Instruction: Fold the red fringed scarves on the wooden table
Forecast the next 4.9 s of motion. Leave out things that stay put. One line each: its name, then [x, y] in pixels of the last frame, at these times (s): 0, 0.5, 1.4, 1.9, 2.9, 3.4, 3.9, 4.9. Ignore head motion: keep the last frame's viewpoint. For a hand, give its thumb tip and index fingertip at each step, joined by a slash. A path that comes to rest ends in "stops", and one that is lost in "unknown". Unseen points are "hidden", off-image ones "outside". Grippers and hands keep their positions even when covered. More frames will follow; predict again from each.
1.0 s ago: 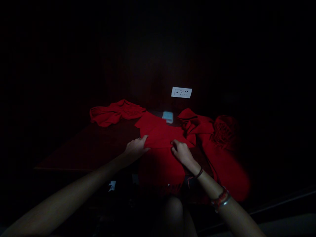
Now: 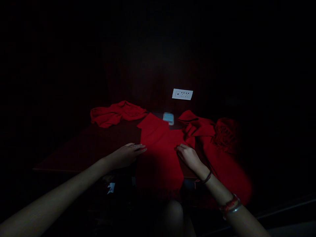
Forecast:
left hand: [134, 157]/[147, 153] [154, 136]/[157, 131] [156, 142]/[149, 129] [155, 140]/[150, 129] [144, 137]/[143, 130] [146, 144]/[147, 134] [150, 141]/[153, 130] [148, 140]/[149, 132]
right hand: [178, 152]/[174, 151] [173, 133]/[170, 128] [174, 125]/[172, 123] [156, 136]/[161, 128] [161, 142]/[164, 131] [156, 144]/[158, 132] [161, 138]/[163, 125] [163, 137]/[163, 129]

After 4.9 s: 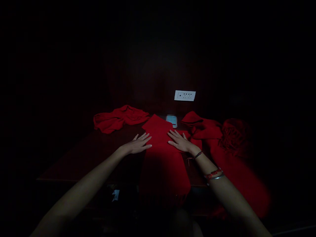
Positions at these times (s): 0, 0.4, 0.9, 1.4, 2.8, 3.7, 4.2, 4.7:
left hand: [151, 145]/[152, 136] [155, 145]/[151, 133] [156, 140]/[153, 129] [156, 137]/[155, 129] [152, 139]/[151, 132] unknown
right hand: [167, 142]/[167, 133] [157, 142]/[162, 133] [164, 139]/[169, 128] [162, 136]/[165, 127] [175, 130]/[175, 130] unknown

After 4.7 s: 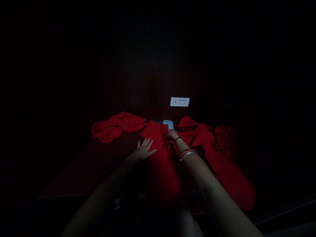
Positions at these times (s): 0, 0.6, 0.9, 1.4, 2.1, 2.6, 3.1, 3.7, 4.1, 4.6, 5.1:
red fringed scarf: [162, 159] [216, 141] [223, 146] [215, 119] [173, 149] [172, 151] [173, 152] [170, 152] [172, 152] [173, 152] [178, 155]
right hand: [163, 131]/[165, 131] [222, 110]/[220, 110] [237, 121]/[234, 119] [236, 86]/[236, 83] [185, 137]/[184, 134] [186, 146]/[187, 139] [173, 146]/[173, 138] [167, 148]/[171, 141] [175, 152]/[177, 142] [194, 156]/[195, 148] [211, 164]/[200, 143]

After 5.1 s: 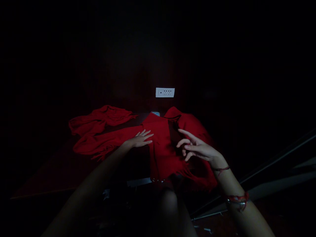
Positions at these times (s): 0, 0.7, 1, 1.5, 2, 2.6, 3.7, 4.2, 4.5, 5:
left hand: [151, 142]/[153, 135] [152, 149]/[155, 140] [150, 147]/[153, 146] [153, 140]/[156, 140] [156, 144]/[153, 133] [152, 138]/[149, 130] [142, 138]/[142, 133] [145, 146]/[139, 134] unknown
right hand: [186, 148]/[179, 131] [172, 145]/[167, 139] [173, 145]/[168, 144] [175, 146]/[170, 147] [160, 138]/[163, 132] [157, 134]/[159, 129] [152, 137]/[147, 136] [149, 128]/[147, 128] [145, 137]/[144, 132] [150, 139]/[150, 132]

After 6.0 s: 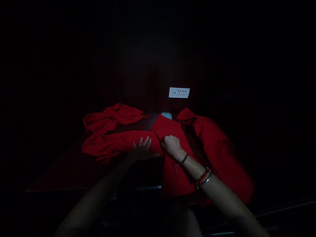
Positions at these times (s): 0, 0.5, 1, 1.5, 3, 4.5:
left hand: [159, 154]/[151, 140] [157, 160]/[148, 142] [159, 141]/[158, 132] [156, 142]/[155, 135] [141, 141]/[141, 134] [150, 143]/[156, 140]
right hand: [164, 141]/[166, 141] [157, 149]/[158, 141] [162, 145]/[164, 137] [163, 142]/[166, 134] [151, 144]/[150, 136] [175, 138]/[178, 128]

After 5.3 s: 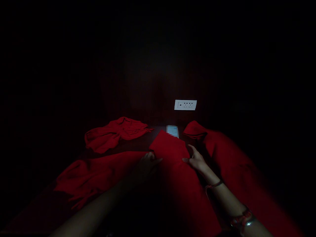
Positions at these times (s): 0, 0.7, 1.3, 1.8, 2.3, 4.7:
red fringed scarf: [170, 170] [170, 173] [170, 174] [169, 174] [169, 175] [166, 163]
right hand: [184, 158]/[188, 144] [175, 170]/[175, 158] [169, 169]/[171, 153] [165, 167]/[167, 153] [167, 167]/[170, 152] [174, 171]/[170, 154]

